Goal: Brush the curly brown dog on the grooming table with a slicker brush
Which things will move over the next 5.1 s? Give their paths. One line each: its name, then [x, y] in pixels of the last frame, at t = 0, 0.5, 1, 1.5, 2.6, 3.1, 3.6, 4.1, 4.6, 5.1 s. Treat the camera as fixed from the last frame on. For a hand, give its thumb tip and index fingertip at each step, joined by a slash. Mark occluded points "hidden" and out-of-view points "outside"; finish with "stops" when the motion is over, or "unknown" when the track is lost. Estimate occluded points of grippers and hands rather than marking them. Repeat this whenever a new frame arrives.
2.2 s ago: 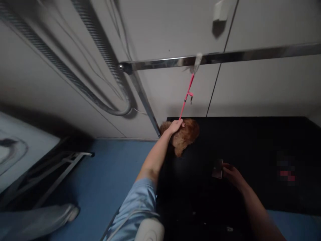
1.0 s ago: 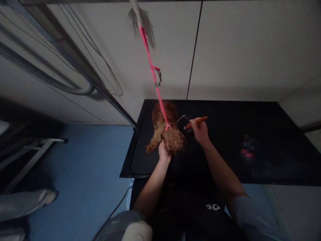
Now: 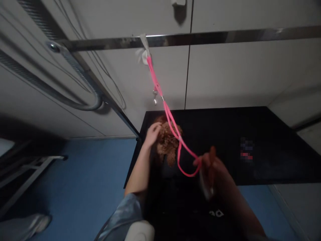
slicker brush with orange handle: [209, 175] [176, 152] [173, 155] [167, 170] [178, 153] [170, 167] [167, 173] [177, 161] [164, 172] [160, 174]
curly brown dog: [167, 139] [165, 147] [166, 146] [167, 146] [167, 151] [167, 150] stops
pink grooming leash: [169, 117] [156, 93] stops
left hand: [160, 128]/[162, 128] [156, 155]/[159, 159] unknown
right hand: [209, 162]/[204, 164] [177, 152]/[178, 150] [174, 152]/[175, 152] [171, 164]/[171, 162] [174, 157]/[173, 156] [170, 158]/[171, 159] [174, 158]/[172, 156] [182, 151]/[181, 152] [171, 161]/[170, 160] [166, 167]/[166, 164]

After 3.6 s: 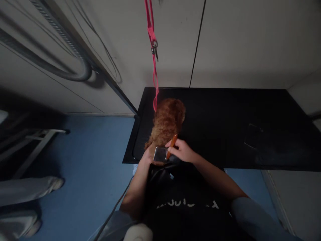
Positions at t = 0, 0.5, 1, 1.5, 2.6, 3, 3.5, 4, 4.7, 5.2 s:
slicker brush with orange handle: [166, 151] [177, 141] [162, 150] [158, 152] [167, 147] [171, 145] [170, 144] [166, 143] [177, 134] [178, 142]
right hand: [173, 137]/[172, 135] [183, 131]/[182, 132] [170, 140]/[169, 139] [165, 145]/[165, 143] [171, 145]/[170, 143] [174, 144]/[174, 142] [173, 142]/[172, 140] [169, 142]/[168, 140] [174, 138]/[174, 137] [176, 143]/[176, 141]

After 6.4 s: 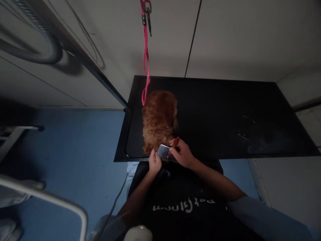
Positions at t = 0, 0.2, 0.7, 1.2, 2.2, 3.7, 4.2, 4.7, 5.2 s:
slicker brush with orange handle: [168, 149] [177, 137] [179, 131] [174, 136] hidden [175, 137] [183, 139] [171, 147] [171, 150]
left hand: [158, 151]/[159, 149] [159, 151]/[159, 152] [151, 150]/[152, 148] [153, 151]/[155, 148] [157, 142]/[158, 143] [153, 146]/[155, 145] [176, 146]/[170, 138] [152, 151]/[152, 150] [151, 153]/[152, 153]
right hand: [176, 140]/[176, 137] [178, 140]/[177, 137] [179, 134]/[178, 131] [176, 136]/[174, 133] unknown

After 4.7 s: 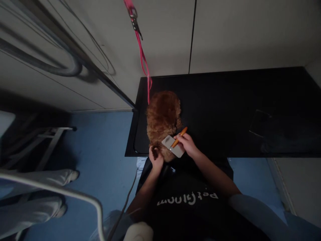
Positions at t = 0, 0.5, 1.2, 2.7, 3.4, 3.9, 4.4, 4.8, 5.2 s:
slicker brush with orange handle: [175, 144] [174, 147] [174, 146] [193, 143] [200, 142] [181, 141] [198, 134] [199, 133] [213, 139]
curly brown dog: [164, 122] [163, 120] [164, 121] [165, 120] [168, 120] [168, 118] [169, 120] [171, 124] [167, 123]
left hand: [157, 148]/[157, 147] [156, 150]/[158, 149] [161, 151]/[162, 153] [180, 141]/[187, 135] [191, 123]/[183, 127] [190, 121]/[185, 123] [193, 123]/[186, 126] [171, 117]/[174, 121] [180, 139]/[181, 137]
right hand: [180, 132]/[179, 134] [178, 134]/[178, 135] [178, 135]/[177, 136] [204, 145]/[203, 143] [197, 144]/[197, 144] [191, 145]/[191, 144] [195, 138]/[195, 136] [201, 132]/[200, 129] [217, 136]/[218, 136]

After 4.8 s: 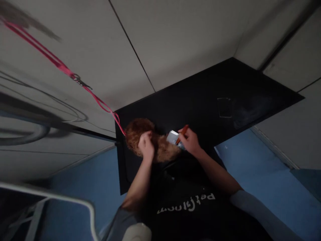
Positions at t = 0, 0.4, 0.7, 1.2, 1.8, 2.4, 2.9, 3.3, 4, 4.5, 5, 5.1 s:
slicker brush with orange handle: [178, 138] [195, 137] [187, 151] [139, 146] [154, 164] [113, 104] [119, 147] [121, 137] [136, 153] [134, 138] [137, 137] [136, 149]
curly brown dog: [151, 141] [150, 141] [144, 136] [127, 144] [130, 146] [132, 143] [128, 143] [126, 148] [129, 140] [125, 141] [123, 144] [124, 138]
left hand: [149, 135]/[154, 137] [168, 150]/[168, 147] [159, 142]/[158, 140] [122, 156]/[117, 157] [107, 126]/[112, 124] [104, 124]/[107, 127] [104, 126]/[105, 129] [105, 126]/[110, 127] [107, 122]/[120, 125] [109, 119]/[117, 126] [118, 116]/[120, 125] [117, 116]/[120, 125]
right hand: [179, 136]/[178, 134] [196, 132]/[197, 132] [177, 143]/[176, 142] [130, 145]/[135, 146] [153, 169]/[158, 172] [115, 116]/[119, 113] [127, 163]/[128, 159] [127, 159]/[135, 153] [132, 158]/[137, 155] [132, 156]/[137, 154] [134, 153]/[138, 153] [134, 159]/[140, 157]

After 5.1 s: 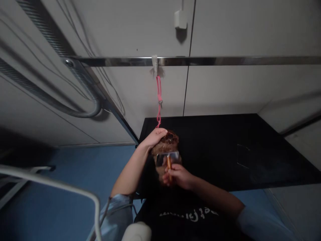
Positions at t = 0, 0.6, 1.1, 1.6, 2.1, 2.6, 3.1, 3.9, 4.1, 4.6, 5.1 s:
slicker brush with orange handle: [168, 162] [168, 167] [169, 156] [164, 164] [158, 171] [166, 172] [171, 167] [168, 167] [171, 178] [165, 152] [166, 156]
curly brown dog: [166, 150] [166, 152] [164, 158] [162, 158] [163, 152] [167, 153] [169, 152] [168, 151] [167, 156] [166, 160] [167, 160]
left hand: [170, 132]/[165, 138] [166, 134]/[167, 139] [164, 137]/[166, 141] [159, 138]/[164, 141] [152, 137]/[152, 142] [160, 132]/[156, 137] [168, 127]/[165, 134] [168, 129]/[164, 135] [165, 126]/[161, 132] stops
right hand: [167, 170]/[166, 170] [166, 172]/[166, 172] [164, 175]/[164, 173] [161, 178]/[161, 177] [158, 172]/[160, 173] [163, 175]/[166, 176] [166, 171]/[168, 172] [165, 175]/[168, 174] [170, 200]/[170, 187] [170, 153]/[171, 152] [172, 151]/[172, 149]

